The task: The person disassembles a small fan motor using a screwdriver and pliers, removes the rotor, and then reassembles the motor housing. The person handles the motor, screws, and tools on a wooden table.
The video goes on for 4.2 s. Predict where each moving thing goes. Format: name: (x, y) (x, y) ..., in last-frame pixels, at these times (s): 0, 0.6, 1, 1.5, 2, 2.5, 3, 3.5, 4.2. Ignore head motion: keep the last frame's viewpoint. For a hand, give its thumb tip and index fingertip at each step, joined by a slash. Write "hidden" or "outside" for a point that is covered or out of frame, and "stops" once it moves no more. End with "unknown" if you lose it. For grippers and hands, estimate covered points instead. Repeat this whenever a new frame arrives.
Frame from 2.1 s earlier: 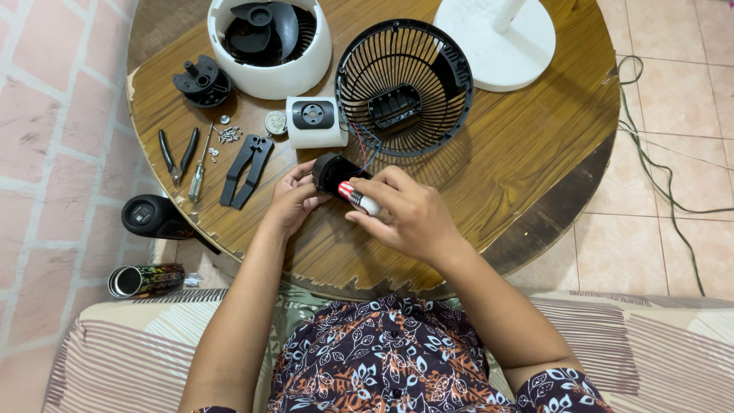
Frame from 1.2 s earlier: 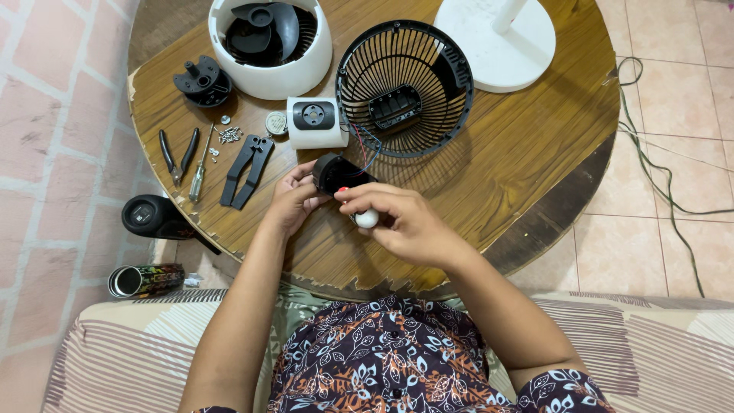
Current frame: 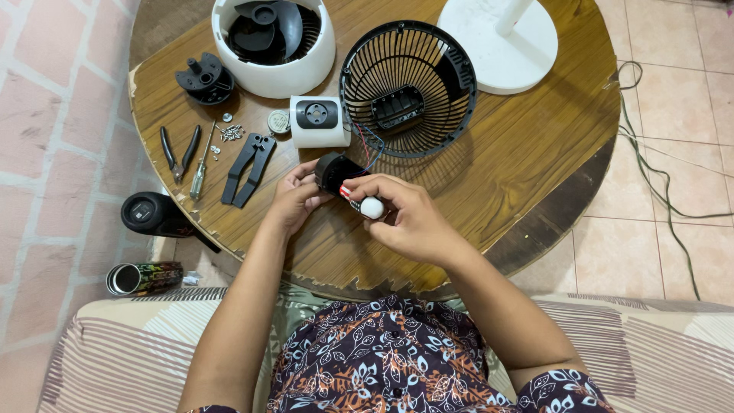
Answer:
right hand: (372, 223)/(358, 198) (348, 207)/(393, 198) (355, 205)/(362, 185) (361, 221)/(355, 187) (350, 207)/(394, 197) (367, 225)/(357, 206) (357, 217)/(363, 180) (350, 207)/(382, 192) (367, 221)/(348, 191)

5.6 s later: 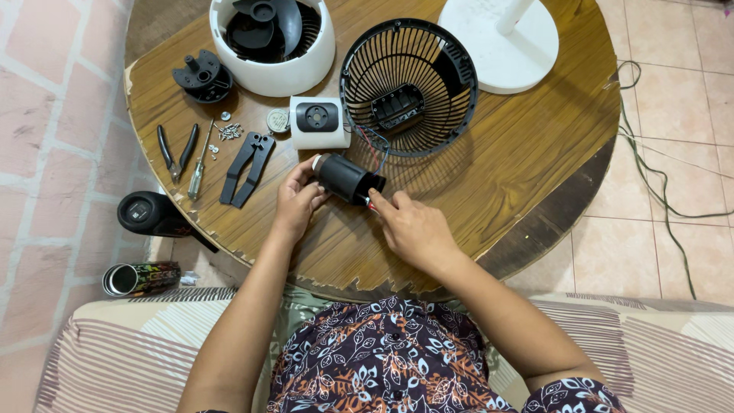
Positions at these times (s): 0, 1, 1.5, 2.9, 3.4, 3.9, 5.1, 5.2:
red and white screwdriver: (370, 203) (374, 214) (373, 212) (484, 187) (493, 168) (487, 167) stops
left hand: (319, 187)/(319, 158) (333, 181)/(326, 156) (334, 181)/(326, 156) (327, 177)/(322, 160) (328, 182)/(321, 162) (314, 182)/(323, 161) (333, 193)/(324, 157) (339, 195)/(329, 158)
right hand: (386, 222)/(373, 191) (378, 228)/(377, 203) (373, 223)/(365, 206) (484, 202)/(490, 185) (480, 179)/(502, 164) (443, 190)/(453, 177) (356, 217)/(357, 201) (354, 215)/(359, 200)

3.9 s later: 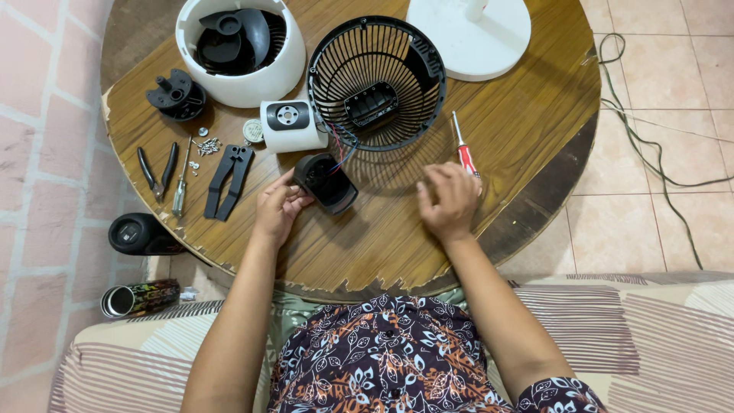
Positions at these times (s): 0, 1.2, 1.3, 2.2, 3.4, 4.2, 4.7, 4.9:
black cylindrical motor housing: (326, 182) (321, 186) (323, 185) (313, 189) (318, 195) stops
left hand: (294, 189)/(302, 167) (314, 198)/(302, 163) (320, 199)/(306, 164) (315, 196)/(302, 167) stops
right hand: (421, 184)/(429, 171) (334, 221)/(332, 205) (332, 218)/(334, 204) (323, 218)/(331, 162) (332, 215)/(334, 167) stops

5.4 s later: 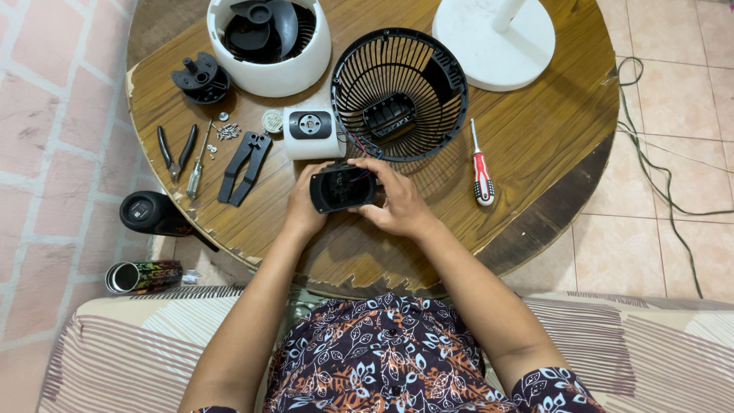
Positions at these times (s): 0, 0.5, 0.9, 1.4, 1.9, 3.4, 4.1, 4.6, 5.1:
black cylindrical motor housing: (343, 188) (342, 189) (343, 191) (361, 179) (370, 178) (384, 175) stops
small metal screw: hidden hidden hidden hidden hidden hidden hidden (224, 167) (326, 186)
left hand: (333, 189)/(333, 164) (333, 189)/(333, 164) (333, 190)/(332, 163) (336, 199)/(332, 166) (337, 203)/(331, 166) (194, 185)/(196, 184) (193, 183)/(195, 181) (200, 188)/(203, 187) (241, 188)/(244, 188)
right hand: (354, 210)/(360, 162) (354, 211)/(358, 163) (358, 211)/(359, 163) (393, 191)/(383, 151) (413, 187)/(389, 158) (212, 164)/(208, 153) (193, 146)/(196, 146) (226, 167)/(232, 164) (329, 189)/(333, 182)

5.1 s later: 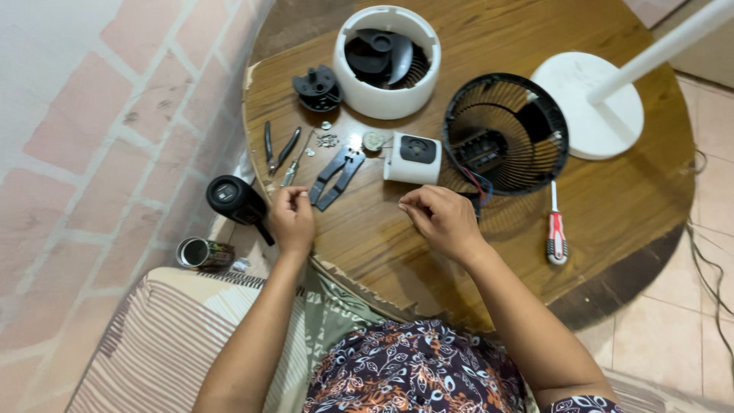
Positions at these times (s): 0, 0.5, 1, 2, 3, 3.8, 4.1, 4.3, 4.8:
red and white screwdriver: (556, 226) (556, 226) (556, 226) (525, 191) (458, 218) (436, 215) stops
small metal screw: (400, 204) (471, 224) (460, 228) (451, 228) (367, 182) (377, 194) stops
left hand: (302, 192)/(304, 192) (391, 207)/(391, 206) (457, 228)/(466, 225) (449, 227)/(448, 224) (360, 181)/(360, 180) (370, 194)/(372, 187) (371, 195)/(373, 189) stops
right hand: (403, 208)/(408, 202) (476, 226)/(479, 221) (468, 233)/(468, 227) (511, 205)/(534, 188) (462, 222)/(471, 212) (447, 226)/(454, 214) stops

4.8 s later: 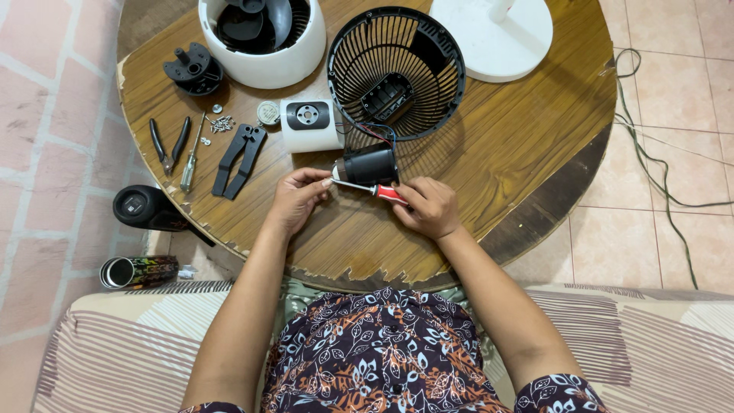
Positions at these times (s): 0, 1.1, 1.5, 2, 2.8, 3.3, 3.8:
black cylindrical motor housing: (370, 164) (373, 171) (362, 171) (353, 170) (346, 173) (350, 182) (351, 184)
red and white screwdriver: (387, 193) (422, 180) (423, 179) (422, 186) (424, 196) (422, 198) (404, 201)
small metal screw: (333, 180) (378, 138) (378, 136) (365, 155) (357, 176) (360, 182) hidden
left hand: (327, 182)/(327, 173) (374, 196)/(347, 150) (356, 198)/(341, 153) (336, 197)/(339, 156) (330, 197)/(333, 160) (343, 201)/(332, 157) (334, 205)/(338, 155)
right hand: (396, 202)/(400, 187) (416, 185)/(426, 175) (417, 188)/(427, 174) (419, 197)/(427, 176) (429, 210)/(429, 188) (434, 209)/(428, 192) (416, 215)/(405, 199)

